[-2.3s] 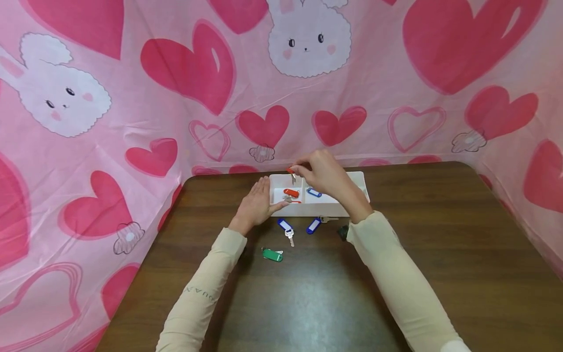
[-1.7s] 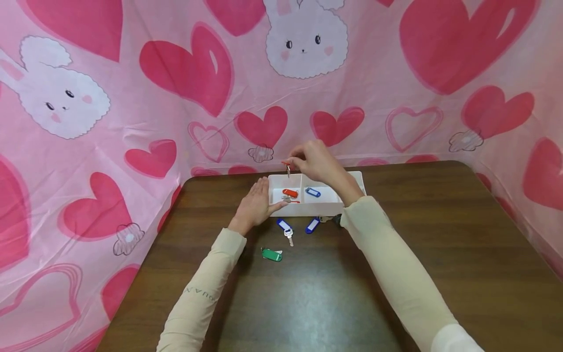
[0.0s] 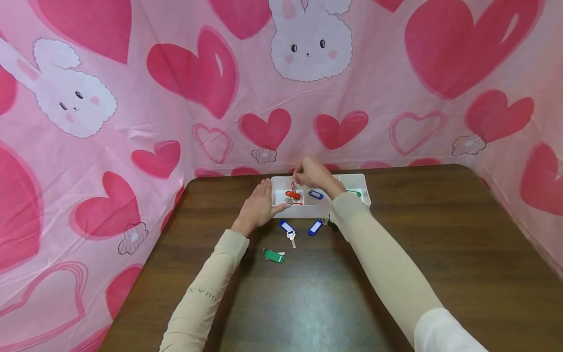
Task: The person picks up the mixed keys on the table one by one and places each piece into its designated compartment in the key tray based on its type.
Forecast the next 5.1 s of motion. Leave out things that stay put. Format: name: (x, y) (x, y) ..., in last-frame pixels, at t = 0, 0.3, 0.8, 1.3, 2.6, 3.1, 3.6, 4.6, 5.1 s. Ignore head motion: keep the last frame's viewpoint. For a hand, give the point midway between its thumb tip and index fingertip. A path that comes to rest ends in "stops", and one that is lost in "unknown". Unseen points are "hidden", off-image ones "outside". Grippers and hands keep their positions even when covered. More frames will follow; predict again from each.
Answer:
key with red tag: (294, 184) (295, 192) (294, 197) stops
right hand: (294, 180) (295, 180) (300, 180) (308, 180) (342, 174) (356, 183) (357, 183) unknown

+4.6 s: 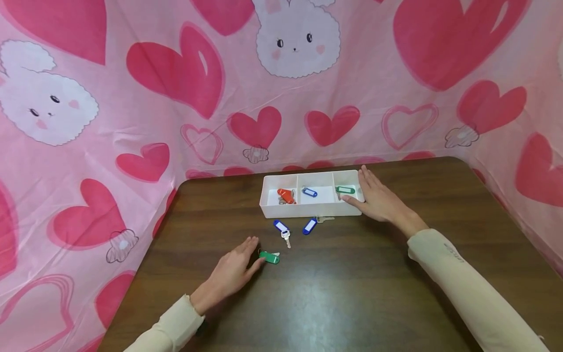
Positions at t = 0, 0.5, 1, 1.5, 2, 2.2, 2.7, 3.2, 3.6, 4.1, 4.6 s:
key with green tag: (270, 257) (270, 257) (270, 257) (269, 258) (267, 259) (266, 260) (268, 256) (275, 245) (280, 237) (286, 230) (291, 221)
left hand: (261, 253) (262, 253) (261, 255) (260, 254) (261, 252) (262, 251) (266, 248) (272, 240) (278, 232) (284, 225) (289, 214)

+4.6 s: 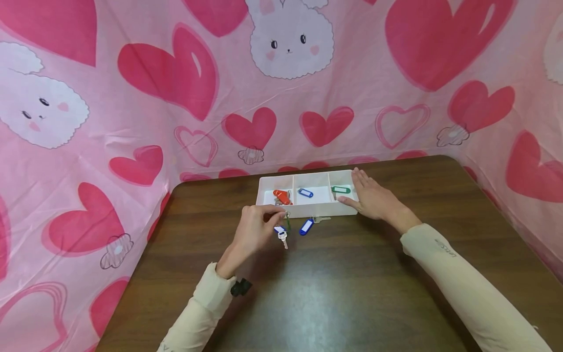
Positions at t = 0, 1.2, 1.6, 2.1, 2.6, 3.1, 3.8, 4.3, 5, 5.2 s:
key with green tag: (288, 222) (312, 197) (319, 190) (325, 186) (326, 180) (337, 175) (344, 175) (345, 176) (345, 191) (345, 191)
left hand: (286, 214) (310, 187) (317, 181) (324, 177) (326, 172) (338, 165) (345, 164) (347, 164) (349, 168) (347, 169)

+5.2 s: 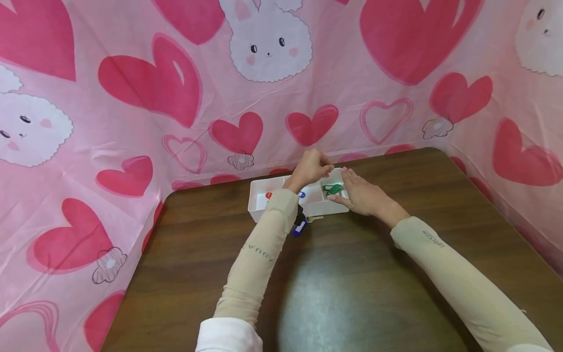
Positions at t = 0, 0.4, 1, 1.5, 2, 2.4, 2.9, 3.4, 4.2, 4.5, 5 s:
left hand: (335, 167) (334, 172) (329, 184) (315, 193) (301, 212) (291, 225) (283, 236) (281, 240) (278, 244) stops

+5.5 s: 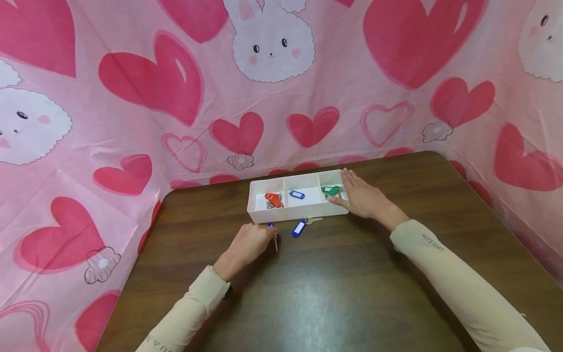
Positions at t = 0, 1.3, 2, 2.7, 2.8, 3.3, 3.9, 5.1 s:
key with blue tag: (274, 234) (281, 223) (287, 208) (287, 196) (287, 196) (288, 186) (290, 181) (300, 179)
left hand: (275, 237) (278, 216) (284, 200) (286, 187) (286, 186) (286, 178) (290, 170) (299, 167)

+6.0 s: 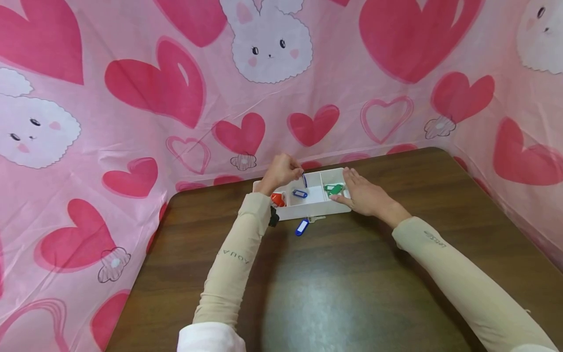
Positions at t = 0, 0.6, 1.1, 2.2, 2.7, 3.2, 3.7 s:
left hand: (302, 171) (304, 176) (303, 181) (310, 204) (311, 216) (314, 226) (314, 232)

